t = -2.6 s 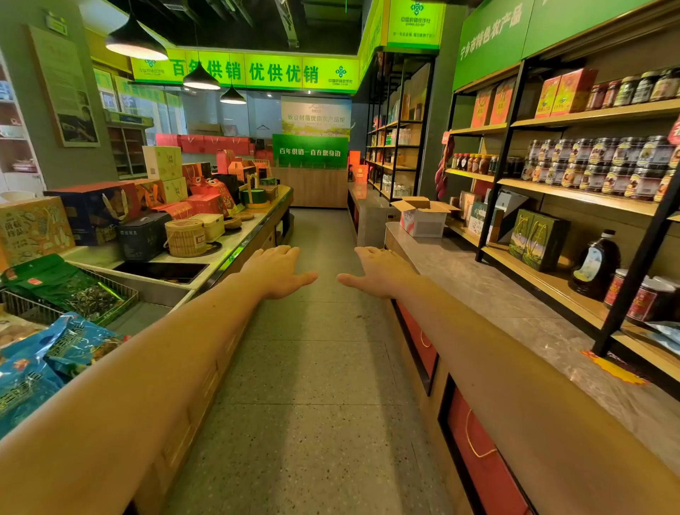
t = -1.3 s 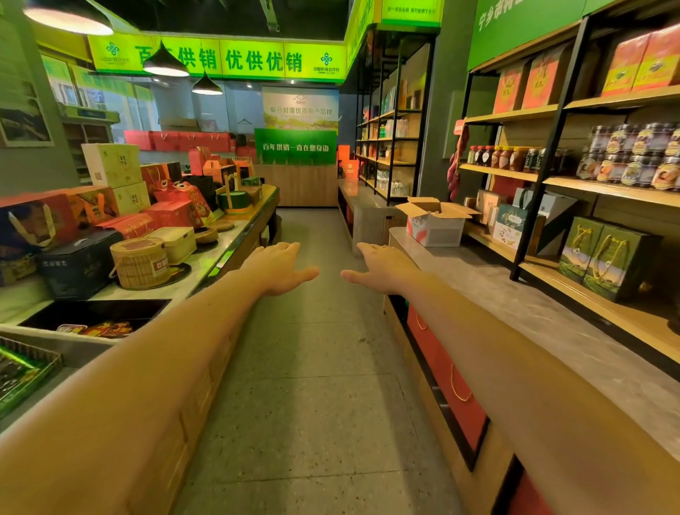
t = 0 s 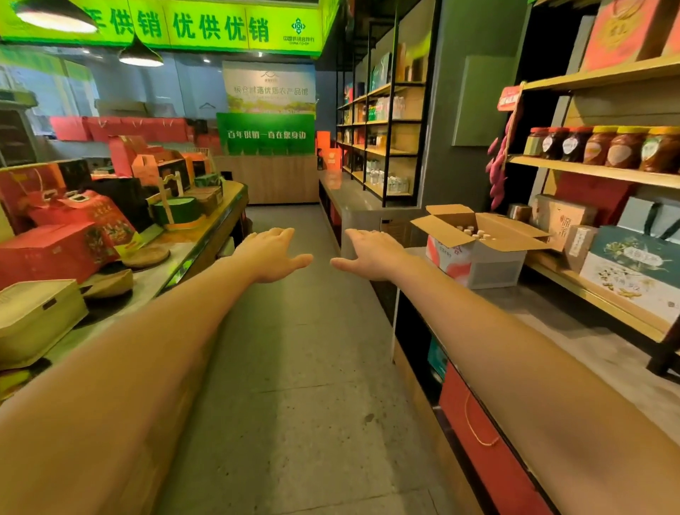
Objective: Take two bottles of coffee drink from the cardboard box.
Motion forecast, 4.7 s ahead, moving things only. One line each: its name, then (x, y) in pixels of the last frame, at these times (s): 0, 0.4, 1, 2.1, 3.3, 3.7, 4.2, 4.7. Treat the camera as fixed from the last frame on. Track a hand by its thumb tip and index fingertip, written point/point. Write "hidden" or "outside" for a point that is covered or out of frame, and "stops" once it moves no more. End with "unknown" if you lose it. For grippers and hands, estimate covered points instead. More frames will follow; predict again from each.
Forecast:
left hand: (314, 256)/(292, 225) (310, 220)/(296, 200) (333, 185)/(323, 175) (400, 188)/(402, 183) (480, 231)/(481, 232) (480, 240)/(482, 240) (478, 246)/(481, 247) (479, 239)/(485, 238)
right hand: (329, 262)/(346, 230) (324, 224)/(337, 205) (344, 186)/(351, 174) (407, 192)/(419, 190) (483, 235)/(494, 238) (483, 244)/(492, 248) (479, 247)/(489, 249) (479, 242)/(489, 243)

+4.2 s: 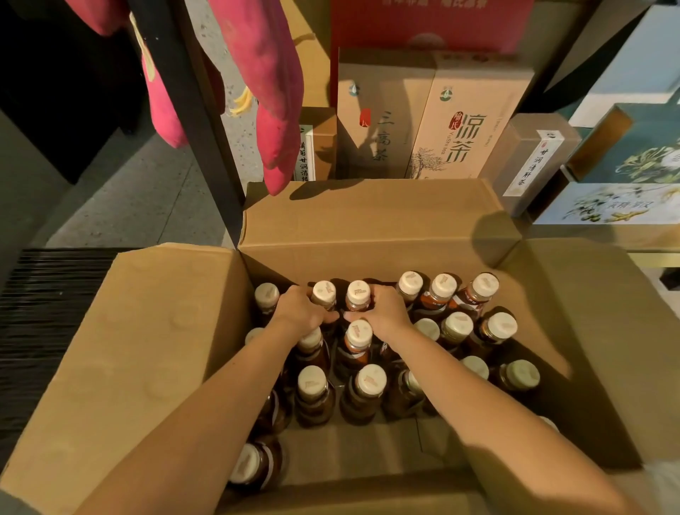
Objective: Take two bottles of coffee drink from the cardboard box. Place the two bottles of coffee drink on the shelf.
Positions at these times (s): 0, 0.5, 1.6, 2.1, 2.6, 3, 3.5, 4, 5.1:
left hand: (334, 314)/(311, 295) (335, 303)/(319, 279) unknown

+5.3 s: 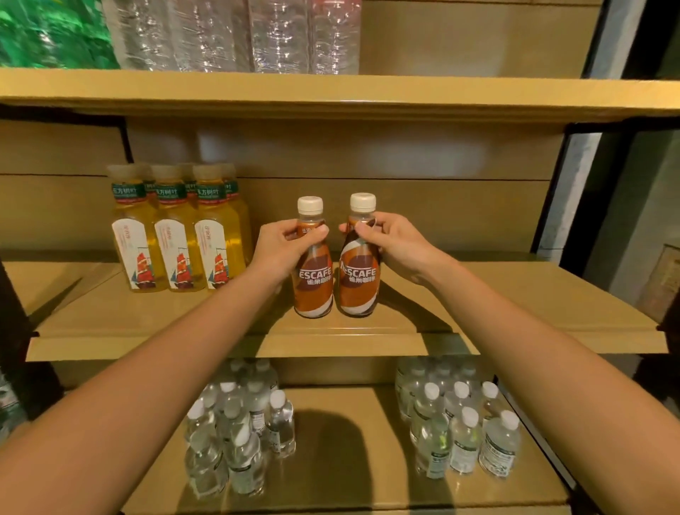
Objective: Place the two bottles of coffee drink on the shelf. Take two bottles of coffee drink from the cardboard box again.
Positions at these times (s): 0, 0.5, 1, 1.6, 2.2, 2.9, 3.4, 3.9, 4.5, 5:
Nescafe coffee bottle with white cap: (312, 260) (316, 257) (314, 257) (317, 241) (315, 239) (315, 239) hidden hidden hidden hidden
Nescafe coffee bottle with white cap: (359, 258) (358, 257) (358, 257) (350, 240) (347, 239) (347, 239) hidden hidden hidden hidden
left hand: (324, 229)/(317, 222) (326, 233)/(318, 226) (331, 301)/(308, 286) (331, 277)/(305, 264) (326, 281)/(294, 251) (644, 446)/(583, 341) unknown
right hand: (352, 226)/(345, 220) (351, 230)/(344, 221) (346, 299)/(361, 293) (339, 272)/(368, 257) (357, 276)/(385, 252) (647, 442)/outside unknown

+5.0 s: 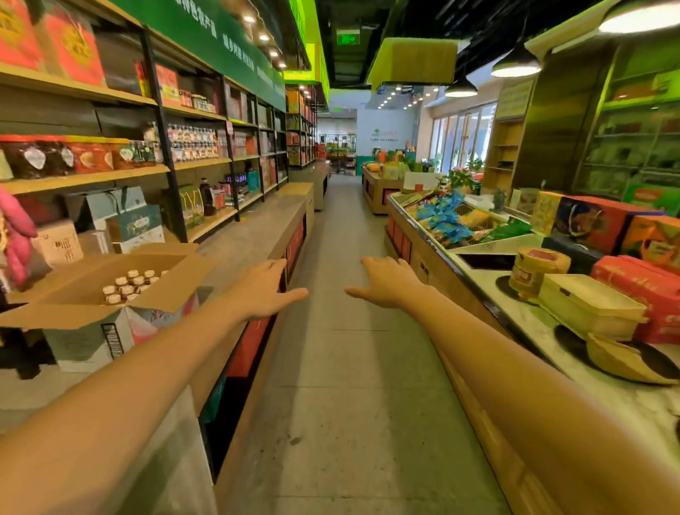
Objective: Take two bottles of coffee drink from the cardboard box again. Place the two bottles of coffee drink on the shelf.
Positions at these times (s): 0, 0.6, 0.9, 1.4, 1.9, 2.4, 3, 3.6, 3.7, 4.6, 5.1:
Nescafe coffee bottle with white cap: hidden hidden hidden (112, 301) (112, 301) (113, 300) (114, 309) (109, 301) (105, 293) (62, 214) (70, 296)
Nescafe coffee bottle with white cap: hidden hidden hidden (125, 288) (125, 288) (126, 288) (125, 294) (120, 285) (118, 277) (79, 199) (46, 244)
left hand: (307, 283)/(283, 252) (243, 235)/(228, 223) (201, 222)/(187, 211) (132, 233)/(108, 227) (120, 274)/(94, 276) (119, 294)/(109, 298) (123, 302)/(109, 308) (114, 294)/(104, 296) (110, 285)/(102, 286) (54, 189)/(49, 194) (36, 229)/(19, 244)
right hand: (341, 282)/(361, 256) (264, 235)/(273, 228) (214, 219)/(221, 211) (143, 230)/(141, 226) (120, 273)/(110, 272) (124, 290)/(113, 290) (129, 297)/(115, 299) (118, 287)/(106, 287) (114, 278)/(102, 277) (55, 186)/(49, 186) outside

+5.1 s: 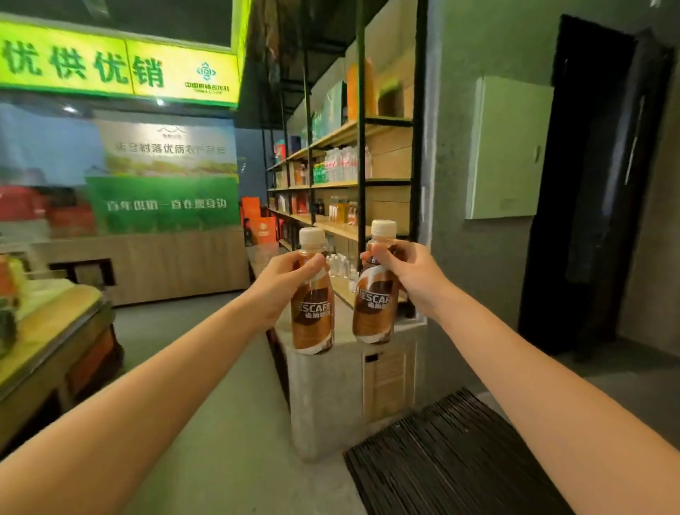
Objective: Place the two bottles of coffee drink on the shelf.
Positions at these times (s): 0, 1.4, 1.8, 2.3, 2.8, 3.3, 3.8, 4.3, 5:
Nescafe coffee bottle with white cap: (312, 294) (224, 214) (248, 215) (286, 210) (323, 211) (334, 212) (339, 213) (344, 215) (352, 216)
Nescafe coffee bottle with white cap: (376, 285) (244, 215) (265, 214) (300, 210) (321, 209) (331, 209) (336, 212) (341, 214) (349, 214)
left hand: (321, 256)/(328, 262) (226, 201)/(229, 203) (250, 205)/(252, 207) (289, 200)/(292, 202) (324, 203)/(329, 204) (337, 204)/(340, 206) (341, 208)/(345, 207) (342, 223)/(346, 225) (349, 224)/(355, 222)
right hand: (368, 247)/(366, 252) (240, 201)/(239, 204) (263, 203)/(262, 206) (300, 200)/(302, 203) (327, 203)/(328, 204) (338, 204)/(340, 205) (343, 208)/(347, 207) (342, 223)/(351, 225) (350, 224)/(362, 222)

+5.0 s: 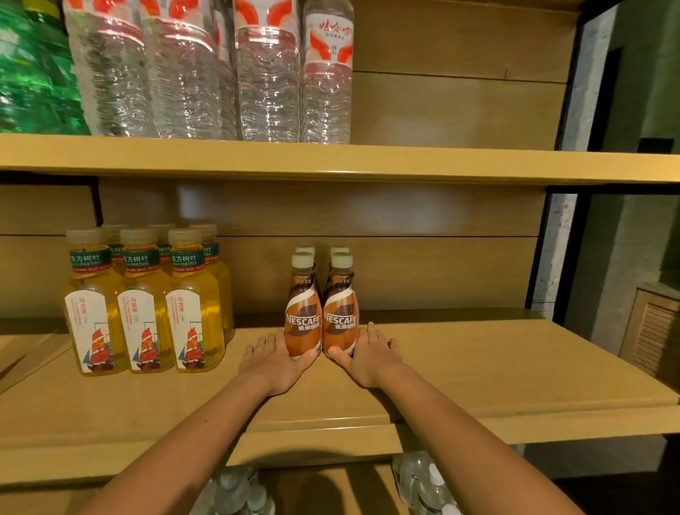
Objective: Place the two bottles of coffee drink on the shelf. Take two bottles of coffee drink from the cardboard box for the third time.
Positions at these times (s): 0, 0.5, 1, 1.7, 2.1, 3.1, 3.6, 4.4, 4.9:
left hand: (316, 348)/(285, 327) (371, 390)/(331, 328) outside unknown
right hand: (327, 347)/(357, 322) (406, 369)/(440, 322) outside unknown

